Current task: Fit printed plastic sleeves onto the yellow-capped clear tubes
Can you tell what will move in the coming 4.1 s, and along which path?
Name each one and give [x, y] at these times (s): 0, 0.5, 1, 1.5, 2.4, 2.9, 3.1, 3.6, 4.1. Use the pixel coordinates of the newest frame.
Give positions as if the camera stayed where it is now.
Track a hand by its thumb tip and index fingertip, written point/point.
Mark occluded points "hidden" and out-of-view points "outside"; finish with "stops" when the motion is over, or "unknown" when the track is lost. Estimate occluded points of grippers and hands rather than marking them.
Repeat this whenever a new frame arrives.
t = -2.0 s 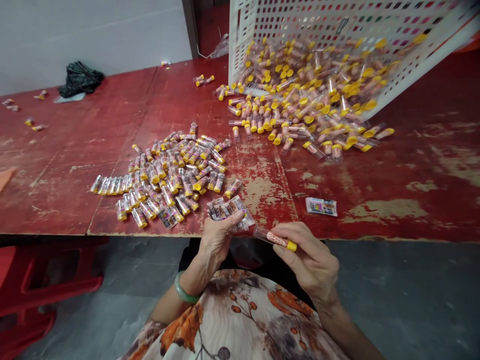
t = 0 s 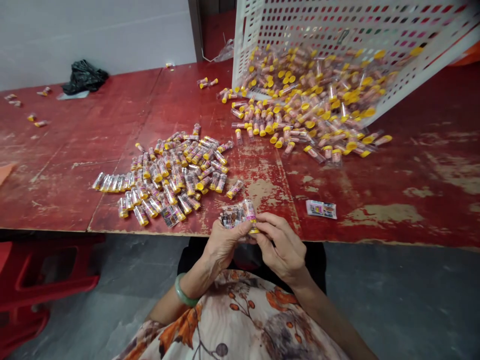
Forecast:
bunch of printed plastic sleeves: [231, 215] [230, 213] [223, 213] [196, 199] [227, 216] [222, 211] stops
yellow-capped clear tube: [251, 217] [248, 215] [236, 210] [212, 194] stops
yellow-capped clear tube: hidden hidden hidden hidden [259, 238] [275, 227] [268, 240] [259, 235] [253, 230]
left hand: [253, 222]/[251, 218] [251, 219]/[249, 215] [244, 213]/[242, 216] [209, 196]/[207, 198] [244, 217]/[241, 215] [236, 210]/[231, 203] [235, 207]/[234, 208] [238, 209]/[236, 211] [235, 208]/[235, 215]
right hand: [258, 233]/[252, 225] [258, 229]/[253, 223] [249, 220]/[241, 218] [300, 155]/[298, 157] [247, 228]/[248, 228] [274, 226]/[267, 220] [272, 245]/[265, 234] [263, 244]/[265, 233] [258, 245]/[261, 235]

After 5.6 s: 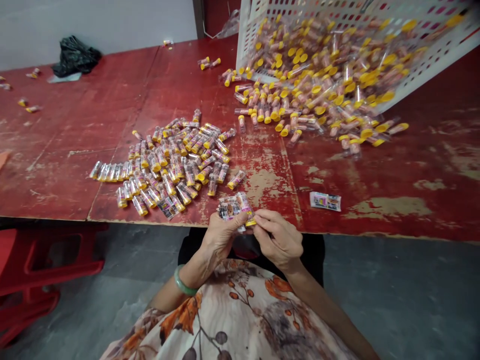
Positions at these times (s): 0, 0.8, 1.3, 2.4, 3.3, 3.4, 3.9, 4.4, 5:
bunch of printed plastic sleeves: [229, 208] [229, 210] [227, 208] [233, 211] [199, 202] [222, 202] [242, 197] [247, 194] [247, 199]
yellow-capped clear tube: [246, 210] [247, 212] [244, 208] [249, 214] [204, 192] [204, 196] stops
yellow-capped clear tube: hidden hidden hidden hidden hidden hidden [299, 154] [298, 217] [283, 219]
left hand: [249, 214]/[244, 211] [251, 217]/[247, 213] [247, 212]/[245, 208] [254, 219]/[250, 214] [208, 200]/[211, 199] [230, 198]/[232, 199] [256, 195]/[250, 196] [262, 195]/[254, 191] [261, 199]/[255, 195]
right hand: [257, 225]/[253, 220] [259, 225]/[259, 218] [262, 229]/[261, 222] [261, 228]/[253, 224] [299, 147]/[306, 135] [293, 149]/[298, 136] [304, 158]/[303, 156] [292, 208]/[289, 209] [286, 203]/[279, 206]

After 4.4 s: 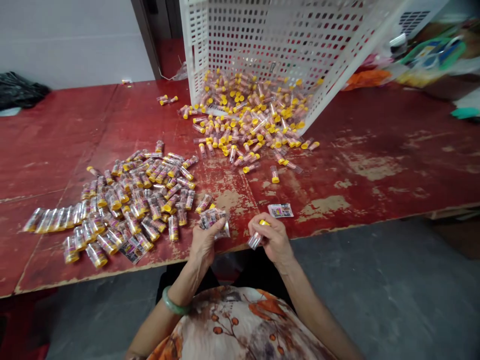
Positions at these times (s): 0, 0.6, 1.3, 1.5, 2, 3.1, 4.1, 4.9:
bunch of printed plastic sleeves: [214, 220] [213, 225] [211, 230] [209, 231] [203, 231] [204, 235] [150, 188] [204, 224]
yellow-capped clear tube: [259, 234] [248, 239] [247, 247] [243, 245] [226, 237] [220, 235] [156, 179] hidden
yellow-capped clear tube: [275, 174] [275, 174] [275, 174] [275, 174] [275, 174] [275, 174] [281, 176] [270, 243]
left hand: [226, 219]/[220, 216] [225, 224]/[221, 219] [225, 224]/[221, 225] [221, 224]/[221, 224] [217, 228]/[217, 228] [221, 235]/[219, 233] [159, 177]/[159, 184] [217, 228]/[213, 221]
right hand: [253, 227]/[252, 228] [247, 224]/[244, 226] [250, 255]/[255, 246] [245, 254]/[251, 244] [236, 257]/[230, 239] [231, 249]/[224, 242] [278, 172]/[282, 178] unknown

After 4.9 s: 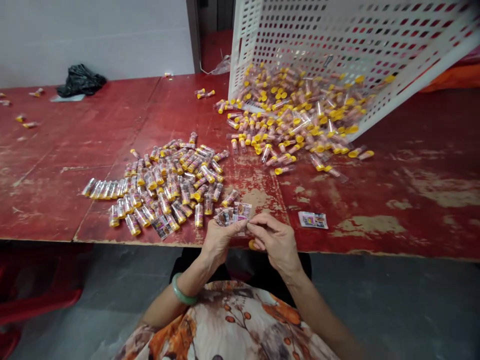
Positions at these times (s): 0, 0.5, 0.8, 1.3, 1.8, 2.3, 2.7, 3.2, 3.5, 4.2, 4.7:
bunch of printed plastic sleeves: [233, 214] [233, 219] [236, 221] [239, 220] [246, 226] [239, 223] [240, 223] [236, 225] stops
yellow-capped clear tube: [302, 247] [278, 326] [295, 342] [277, 247] [279, 226] [303, 254] [300, 261] [281, 254] [277, 256] [289, 261] [276, 250]
left hand: [247, 220]/[241, 213] [245, 222]/[239, 216] [246, 219]/[242, 215] [253, 219]/[247, 217] [262, 230]/[258, 224] [257, 225]/[250, 218] [253, 221]/[249, 223] [254, 224]/[251, 224] [254, 224]/[252, 226] [253, 225]/[250, 225] [256, 227]/[254, 229]

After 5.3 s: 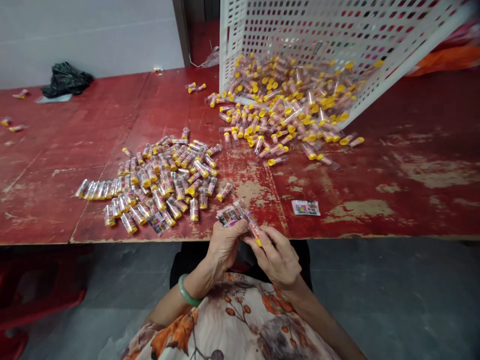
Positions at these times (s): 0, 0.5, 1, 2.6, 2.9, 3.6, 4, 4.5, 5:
bunch of printed plastic sleeves: [229, 215] [233, 218] [232, 222] [185, 172] [152, 173] [220, 205] [225, 208] [219, 208] [220, 210]
yellow-capped clear tube: [251, 225] [250, 220] [248, 218] [190, 169] hidden hidden hidden hidden hidden
yellow-capped clear tube: [277, 161] [277, 161] [277, 161] [276, 160] [281, 154] [242, 230] [250, 231] [265, 224] [263, 229]
left hand: [248, 220]/[243, 216] [252, 224]/[249, 219] [250, 223]/[250, 226] [200, 167]/[185, 169] [168, 166]/[173, 171] [235, 210]/[228, 206] [238, 210]/[234, 209] [233, 205]/[227, 201] [232, 204]/[231, 208]
right hand: [252, 241]/[256, 235] [262, 235]/[258, 231] [260, 232]/[256, 232] [277, 165]/[271, 163] [277, 164]/[275, 157] [236, 215]/[237, 217] [240, 216]/[243, 220] [270, 225]/[266, 219] [264, 235]/[263, 225]

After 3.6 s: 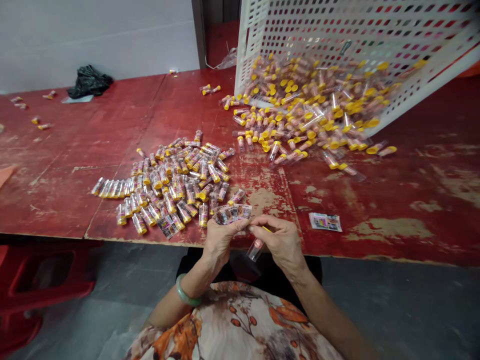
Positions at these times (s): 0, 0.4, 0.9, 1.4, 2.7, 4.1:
bunch of printed plastic sleeves: [233, 213] [237, 217] [231, 216] [232, 219] [236, 224] [223, 221]
yellow-capped clear tube: [258, 246] [268, 249] [286, 243] [286, 252] [260, 235] [237, 224]
left hand: [248, 220]/[240, 215] [252, 221]/[247, 219] [247, 215]/[240, 209] [246, 214]/[244, 218] [257, 230]/[253, 226] [240, 221]/[239, 221]
right hand: [249, 225]/[249, 227] [253, 227]/[257, 231] [288, 241]/[283, 234] [280, 251]/[281, 241] [261, 244]/[264, 234] [251, 240]/[245, 227]

